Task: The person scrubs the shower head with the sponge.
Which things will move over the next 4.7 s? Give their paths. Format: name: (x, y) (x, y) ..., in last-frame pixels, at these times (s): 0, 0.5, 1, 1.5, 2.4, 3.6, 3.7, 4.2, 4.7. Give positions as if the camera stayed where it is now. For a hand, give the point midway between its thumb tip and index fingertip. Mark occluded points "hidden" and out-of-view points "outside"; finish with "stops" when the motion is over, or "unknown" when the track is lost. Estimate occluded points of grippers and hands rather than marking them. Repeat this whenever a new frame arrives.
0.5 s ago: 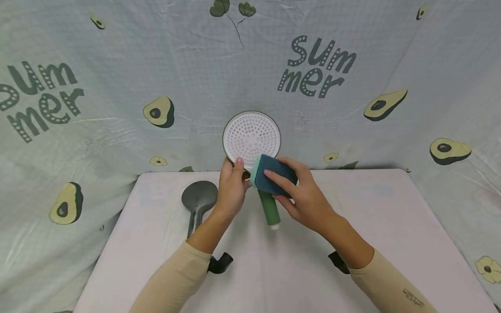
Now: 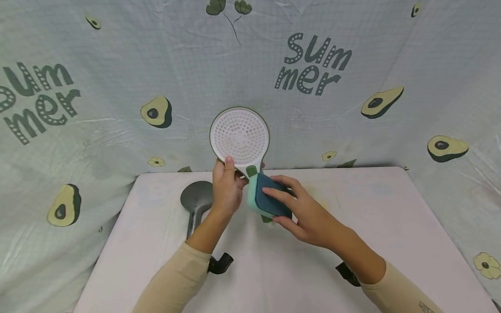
green shower head: (247, 159) (246, 160) (248, 154) (243, 163) (243, 164) (241, 162) (241, 162) (241, 165) (242, 172)
blue and mint sponge: (269, 197) (273, 195) (268, 173) (284, 209) (273, 216) (271, 213) (279, 205) (296, 193) (296, 193)
right hand: (265, 205) (268, 204) (263, 184) (279, 218) (271, 224) (267, 223) (276, 214) (294, 202) (294, 200)

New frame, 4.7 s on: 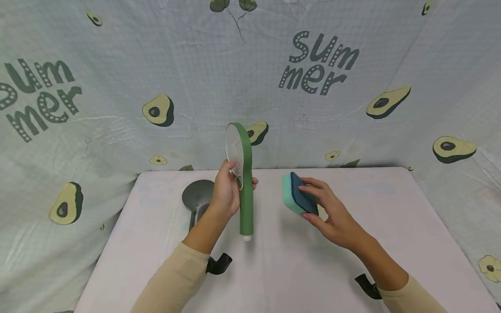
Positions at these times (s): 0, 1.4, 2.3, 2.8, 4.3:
green shower head: (245, 172) (268, 184) (265, 182) (263, 180) (256, 175)
blue and mint sponge: (299, 194) (288, 161) (280, 213) (287, 166) (270, 234)
left hand: (234, 156) (257, 168) (252, 167) (250, 166) (244, 162)
right hand: (298, 202) (282, 170) (272, 221) (281, 174) (271, 242)

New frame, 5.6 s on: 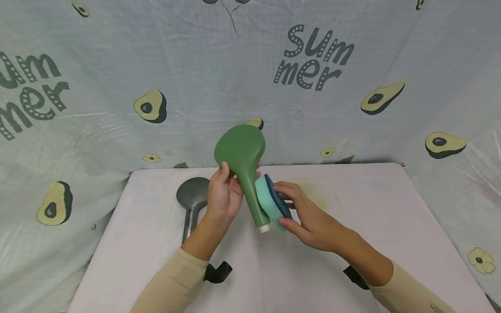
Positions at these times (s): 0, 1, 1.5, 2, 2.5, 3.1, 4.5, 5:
green shower head: (245, 170) (230, 164) (234, 163) (236, 167) (234, 168) (234, 167) (260, 197) (271, 202)
blue and mint sponge: (273, 201) (278, 216) (258, 227) (286, 209) (275, 217) (266, 230) (332, 190) (332, 189)
left hand: (227, 157) (220, 154) (223, 154) (223, 153) (221, 153) (225, 156) (241, 188) (252, 193)
right hand: (273, 204) (274, 225) (256, 236) (285, 216) (274, 224) (264, 239) (328, 196) (328, 194)

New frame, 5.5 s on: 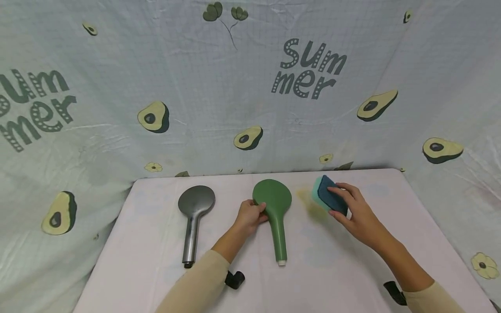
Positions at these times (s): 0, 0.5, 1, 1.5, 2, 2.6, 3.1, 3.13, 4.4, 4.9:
gray shower head: (194, 217) (194, 217) (194, 217) (194, 217) (194, 217) (193, 216) (193, 216) (193, 216) (193, 198) (202, 186)
blue and mint sponge: (330, 196) (324, 197) (316, 197) (304, 201) (290, 205) (280, 215) (276, 223) (276, 223) (287, 215) (298, 199)
left hand: (259, 202) (258, 200) (250, 194) (234, 194) (199, 201) (190, 221) (190, 224) (191, 223) (194, 204) (206, 196)
right hand: (326, 201) (319, 202) (312, 202) (300, 207) (286, 212) (274, 222) (270, 230) (270, 230) (281, 221) (292, 206)

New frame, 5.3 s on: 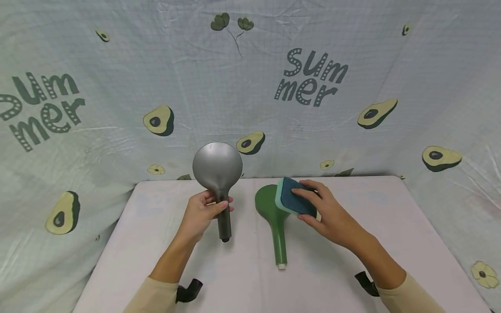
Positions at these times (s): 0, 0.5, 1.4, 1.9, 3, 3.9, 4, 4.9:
gray shower head: (220, 183) (235, 180) (268, 166) (269, 188) (271, 182) (258, 180) (259, 180) (248, 175)
blue and mint sponge: (296, 197) (295, 194) (278, 183) (288, 154) (297, 147) (290, 160) (294, 153) (269, 176)
left hand: (224, 197) (240, 196) (270, 204) (267, 204) (264, 198) (256, 196) (256, 197) (251, 189)
right hand: (292, 205) (291, 202) (274, 193) (282, 162) (292, 155) (284, 168) (288, 160) (265, 185)

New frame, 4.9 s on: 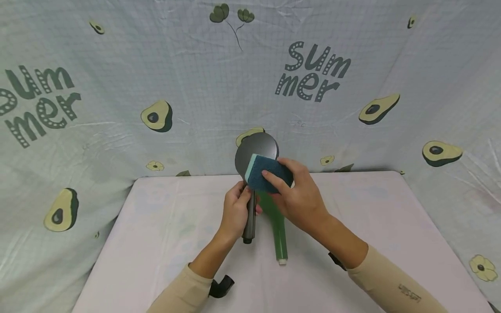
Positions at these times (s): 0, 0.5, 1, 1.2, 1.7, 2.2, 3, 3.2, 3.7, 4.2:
gray shower head: (247, 172) (255, 180) (254, 174) (253, 175) (253, 178) (265, 181) (265, 185) (266, 183) (272, 189) (265, 185)
blue and mint sponge: (268, 174) (286, 145) (266, 179) (265, 180) (283, 171) (268, 179) (266, 173) (264, 185) (287, 146) (279, 173)
left hand: (250, 186) (250, 193) (257, 190) (252, 190) (255, 189) (262, 192) (265, 194) (265, 194) (271, 198) (265, 192)
right hand: (264, 183) (284, 151) (262, 187) (261, 190) (278, 181) (263, 189) (261, 182) (261, 193) (280, 156) (273, 184)

